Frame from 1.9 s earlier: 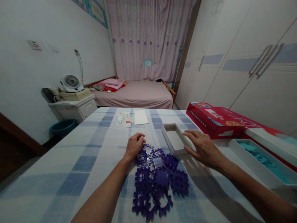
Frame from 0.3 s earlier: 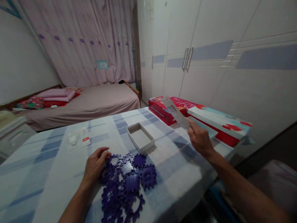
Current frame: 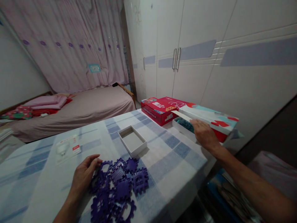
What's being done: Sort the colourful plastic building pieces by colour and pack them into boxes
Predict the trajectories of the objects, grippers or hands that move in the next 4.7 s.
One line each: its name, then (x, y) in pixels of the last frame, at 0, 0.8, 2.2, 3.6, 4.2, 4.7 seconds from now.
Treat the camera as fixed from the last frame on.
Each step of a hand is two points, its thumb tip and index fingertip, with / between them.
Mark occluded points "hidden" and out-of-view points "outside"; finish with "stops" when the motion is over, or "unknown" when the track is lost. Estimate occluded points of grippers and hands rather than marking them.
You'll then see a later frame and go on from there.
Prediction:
white cardboard sheet: (185, 116) (187, 122) (185, 129) stops
left hand: (100, 158)/(100, 156) (101, 158)/(101, 156) (99, 159)/(102, 155) (100, 157)/(102, 154) (108, 160)/(107, 154) (106, 159)/(107, 155)
right hand: (197, 129)/(190, 121) (188, 127)/(191, 124) (119, 211)/(110, 193) (129, 164)/(124, 159) (135, 178)/(136, 176) (133, 180)/(127, 176)

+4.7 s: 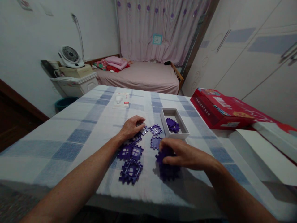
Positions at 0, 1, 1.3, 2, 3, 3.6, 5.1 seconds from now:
purple window tile: (169, 171) (169, 171) (169, 171) (169, 171) (162, 176) (150, 166) (146, 166)
purple window tile: (155, 129) (155, 129) (155, 129) (155, 129) (155, 129) (155, 129) (142, 130)
solid purple tile: (156, 143) (158, 148) (162, 150) (158, 159) hidden hidden hidden
left hand: (145, 125)/(146, 121) (144, 123)/(146, 121) (143, 123)/(145, 121) (143, 123)/(145, 121) (144, 123)/(145, 121) (143, 123)/(145, 121) (134, 114)/(136, 113)
right hand: (165, 158)/(161, 151) (156, 153)/(157, 146) (161, 151)/(160, 147) (160, 165)/(155, 160) (166, 187)/(163, 151) (172, 155)/(167, 141) (140, 136)/(142, 124)

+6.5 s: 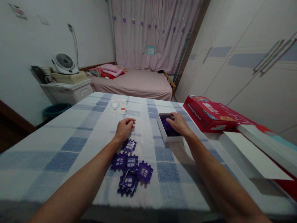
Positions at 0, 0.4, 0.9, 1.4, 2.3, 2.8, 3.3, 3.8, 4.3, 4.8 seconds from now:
purple window tile: (132, 162) (132, 162) (132, 162) (132, 162) (132, 162) (132, 162) (132, 160) (155, 128) (147, 128) (144, 127)
purple window tile: (144, 172) (144, 172) (144, 172) (144, 172) (147, 162) (134, 175) (140, 166) (178, 122) hidden hidden
right hand: (168, 118)/(168, 115) (161, 134)/(157, 130) (172, 129)/(170, 122) (170, 127)/(169, 122) (150, 168)/(143, 163) (127, 190)/(131, 176) (138, 171)/(136, 164) (173, 126)/(174, 122) (174, 126)/(171, 124) (145, 130)/(143, 128)

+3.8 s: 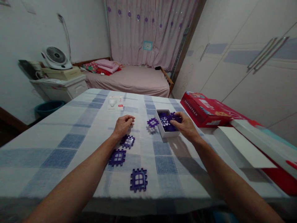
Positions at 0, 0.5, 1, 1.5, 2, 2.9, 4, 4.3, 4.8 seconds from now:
purple window tile: (117, 157) (117, 157) (117, 157) (117, 157) (117, 157) (123, 150) (160, 116) hidden hidden
purple window tile: (128, 141) (128, 141) (128, 141) (128, 141) (128, 141) (130, 138) (164, 115) hidden hidden
purple window tile: (153, 123) (145, 124) (142, 123) (157, 110) hidden hidden hidden hidden hidden
left hand: (133, 119)/(135, 119) (134, 120)/(136, 119) (133, 119)/(135, 118) (133, 119)/(135, 118) (132, 118)/(134, 117) (127, 116)/(130, 114) (129, 117)/(131, 115) stops
right hand: (171, 121)/(172, 117) (172, 122)/(168, 120) (143, 126)/(141, 124) (153, 113)/(154, 108) (149, 123)/(147, 120) (131, 139)/(126, 132) (161, 115)/(160, 112) (169, 115)/(167, 112) (172, 120)/(168, 118)

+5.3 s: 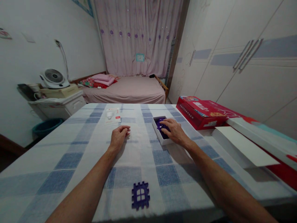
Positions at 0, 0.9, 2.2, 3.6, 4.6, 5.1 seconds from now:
purple window tile: (141, 195) (141, 195) (141, 195) (162, 121) hidden hidden
left hand: (129, 129)/(130, 127) (130, 129)/(131, 128) (130, 130)/(131, 129) (131, 130)/(132, 129) (114, 127)/(108, 122) (108, 113)/(107, 113)
right hand: (162, 127)/(160, 123) (161, 127)/(160, 124) (166, 125)/(164, 121) (162, 119)/(160, 118) (123, 123)/(122, 119) unknown

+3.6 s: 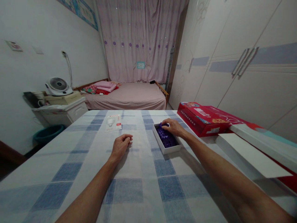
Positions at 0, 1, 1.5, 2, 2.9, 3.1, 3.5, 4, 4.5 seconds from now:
small white box: (167, 139) (167, 139) (167, 139) (167, 139) (167, 139) (167, 139) (164, 139) (172, 139) (220, 157)
white lid with light bulb picture: (114, 122) (114, 122) (113, 122) (115, 119) (166, 135) (164, 130) (163, 133) (170, 133) (220, 151)
left hand: (132, 138)/(133, 137) (115, 135)/(109, 129) (109, 120)/(108, 121) (114, 125)/(113, 124) unknown
right hand: (163, 126)/(161, 125) (124, 131)/(123, 126) unknown

